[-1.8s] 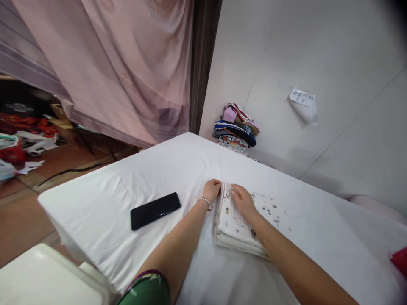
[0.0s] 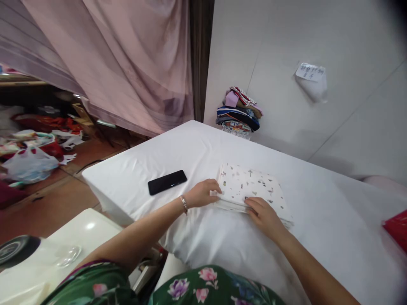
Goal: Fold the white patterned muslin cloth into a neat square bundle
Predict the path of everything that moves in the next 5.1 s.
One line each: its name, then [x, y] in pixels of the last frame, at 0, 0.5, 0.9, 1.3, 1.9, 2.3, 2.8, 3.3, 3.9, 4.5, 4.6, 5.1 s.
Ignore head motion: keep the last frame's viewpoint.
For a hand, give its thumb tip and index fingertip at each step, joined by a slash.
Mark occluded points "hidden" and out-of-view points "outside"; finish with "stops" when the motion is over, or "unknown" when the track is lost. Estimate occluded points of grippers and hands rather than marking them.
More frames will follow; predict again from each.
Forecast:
left hand: [218, 197]/[222, 193] [219, 198]/[223, 195] [222, 198]/[221, 200] [219, 202]/[220, 205] [229, 201]/[232, 204] [226, 205]/[229, 206] [241, 197]/[240, 186] [221, 166]/[220, 170] [228, 165]/[225, 169] [228, 164]/[222, 168] [227, 164]/[222, 168] [230, 163]/[226, 161]
right hand: [249, 210]/[242, 204] [252, 206]/[245, 202] [257, 206]/[248, 203] [268, 215]/[262, 209] [291, 220]/[280, 214] [292, 229]/[279, 221] [261, 207]/[260, 195] [256, 191]/[253, 184] [242, 192]/[240, 184] unknown

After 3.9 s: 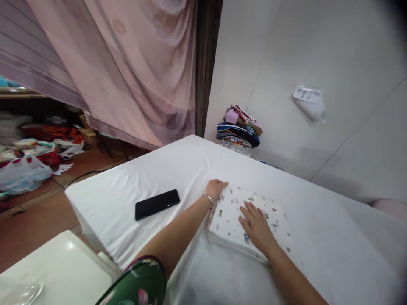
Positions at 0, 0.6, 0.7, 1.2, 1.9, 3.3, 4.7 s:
left hand: [227, 185]/[224, 189] [227, 183]/[221, 188] [226, 183]/[220, 187] [229, 183]/[225, 180] [232, 195]/[229, 184] [209, 241]/[211, 233] [207, 242]/[212, 235]

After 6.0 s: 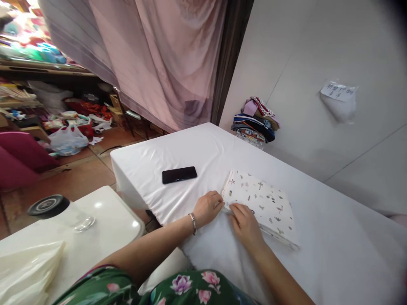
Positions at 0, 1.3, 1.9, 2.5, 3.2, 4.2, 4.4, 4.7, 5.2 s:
white patterned muslin cloth: [261, 205] [253, 202] [252, 201] [251, 203] [250, 202] [250, 203] [250, 203] [250, 203] [255, 201]
left hand: [223, 204]/[222, 205] [233, 175]/[231, 176] [229, 172]/[230, 174] [230, 170]/[232, 171] [231, 170]/[233, 171] [231, 169]/[233, 170] [233, 168]/[233, 172] [238, 168]/[231, 170] [235, 171]/[231, 175]
right hand: [233, 215]/[229, 207] [246, 188]/[242, 187] [238, 176]/[234, 173] [235, 169]/[233, 172] [236, 167]/[233, 170] [235, 168]/[232, 166] [236, 168]/[234, 163] [247, 173]/[243, 171] [298, 209]/[295, 206]

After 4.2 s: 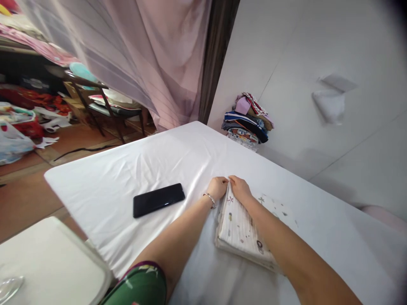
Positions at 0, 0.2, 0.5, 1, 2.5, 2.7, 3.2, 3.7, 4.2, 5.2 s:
white patterned muslin cloth: [253, 227] [253, 227] [254, 228] [258, 223] [254, 223] [254, 222] [261, 226] [265, 228] [264, 226] [270, 234]
left hand: [227, 183]/[230, 184] [231, 183]/[230, 186] [236, 184]/[228, 184] [233, 186]/[227, 191] [250, 202]/[241, 186] [250, 200]/[240, 185] [244, 232]/[240, 211] [224, 249]/[241, 242] [224, 238]/[245, 238] [222, 239]/[244, 239]
right hand: [232, 181]/[227, 178] [233, 181]/[231, 174] [246, 188]/[242, 185] [307, 230]/[301, 225] [273, 210]/[276, 200] [275, 211]/[277, 202] [286, 259]/[280, 239] [310, 290]/[302, 264] [314, 281]/[292, 257] [328, 281]/[316, 259]

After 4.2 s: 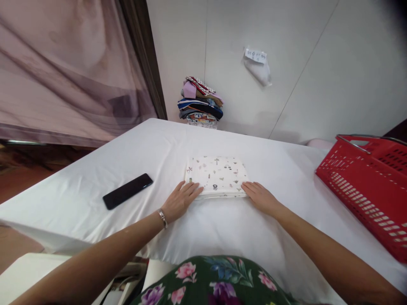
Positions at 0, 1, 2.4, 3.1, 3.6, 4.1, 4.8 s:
white patterned muslin cloth: [216, 176] [217, 178] [218, 175] [244, 199] [234, 199] [229, 200] [229, 200]
left hand: [187, 195]/[203, 189] [184, 195]/[198, 188] [192, 192]/[203, 178] [205, 175]/[204, 162] [199, 175]/[197, 170] [203, 183]/[195, 183] [195, 179]/[192, 184]
right hand: [255, 194]/[240, 188] [258, 189]/[247, 180] [256, 188]/[247, 178] [260, 154]/[259, 148] [245, 166]/[246, 164] [226, 176]/[222, 172] [226, 179]/[224, 170]

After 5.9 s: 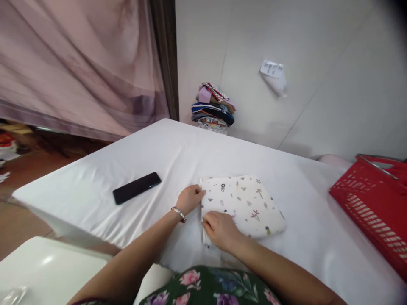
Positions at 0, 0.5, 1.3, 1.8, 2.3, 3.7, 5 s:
white patterned muslin cloth: [240, 208] [241, 208] [238, 210] [238, 211] [235, 189] [236, 191] [231, 192]
left hand: [204, 191]/[200, 197] [215, 193]/[214, 181] [211, 181]/[208, 176] [214, 179]/[209, 179] [215, 165]/[209, 164] [204, 214]/[199, 218] [228, 178]/[220, 167]
right hand: [205, 223]/[207, 226] [222, 212]/[216, 210] [257, 182]/[260, 177] [254, 177]/[253, 182] [256, 168]/[257, 167] [267, 203]/[269, 199] [238, 176]/[240, 167]

